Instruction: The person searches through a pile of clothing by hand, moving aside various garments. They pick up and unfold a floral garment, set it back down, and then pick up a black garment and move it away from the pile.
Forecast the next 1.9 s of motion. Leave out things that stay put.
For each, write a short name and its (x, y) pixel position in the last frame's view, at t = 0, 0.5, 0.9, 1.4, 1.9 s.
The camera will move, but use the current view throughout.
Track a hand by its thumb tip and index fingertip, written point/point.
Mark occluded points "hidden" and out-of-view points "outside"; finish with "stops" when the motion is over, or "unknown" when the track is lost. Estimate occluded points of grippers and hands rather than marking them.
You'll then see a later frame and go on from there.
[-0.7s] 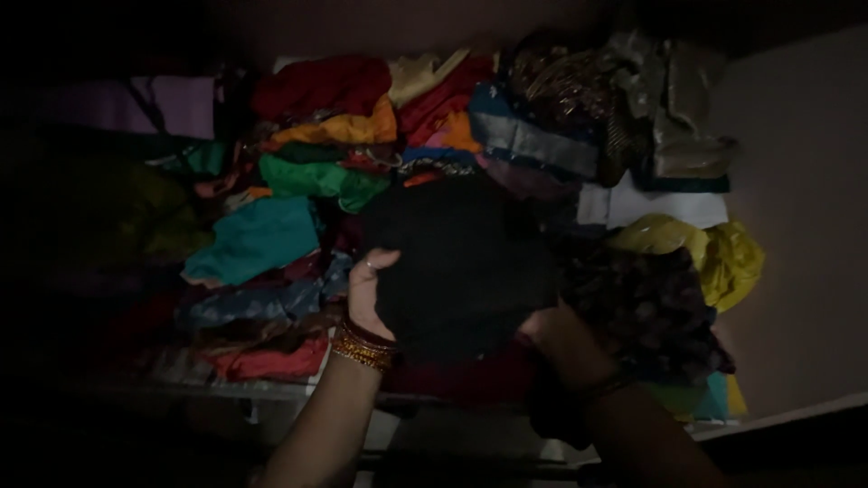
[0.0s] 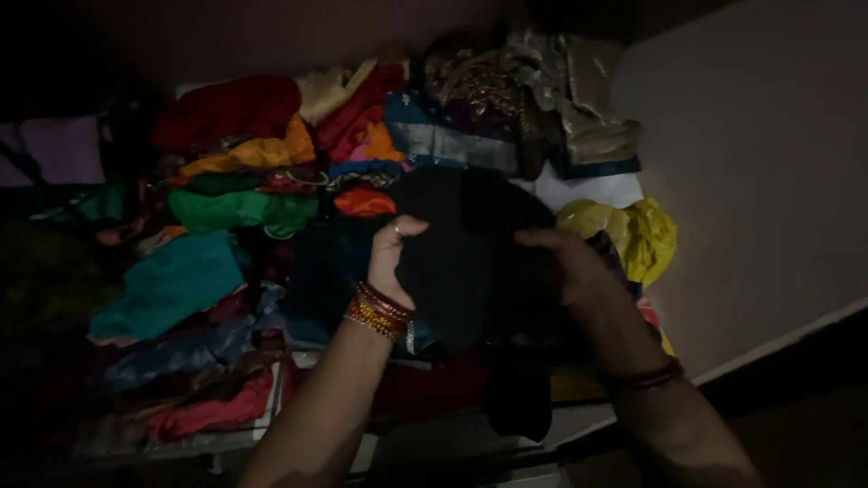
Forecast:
folded black garment: (477, 255) (619, 208) (620, 245) (678, 352) outside
left hand: (424, 222)/(454, 219) (519, 249)/(530, 244) (509, 235)/(552, 239) (557, 272)/(613, 300) (723, 462)/(728, 463)
right hand: (521, 230)/(504, 237) (656, 201)/(642, 188) (678, 244)/(663, 238) (744, 374)/(712, 361) outside

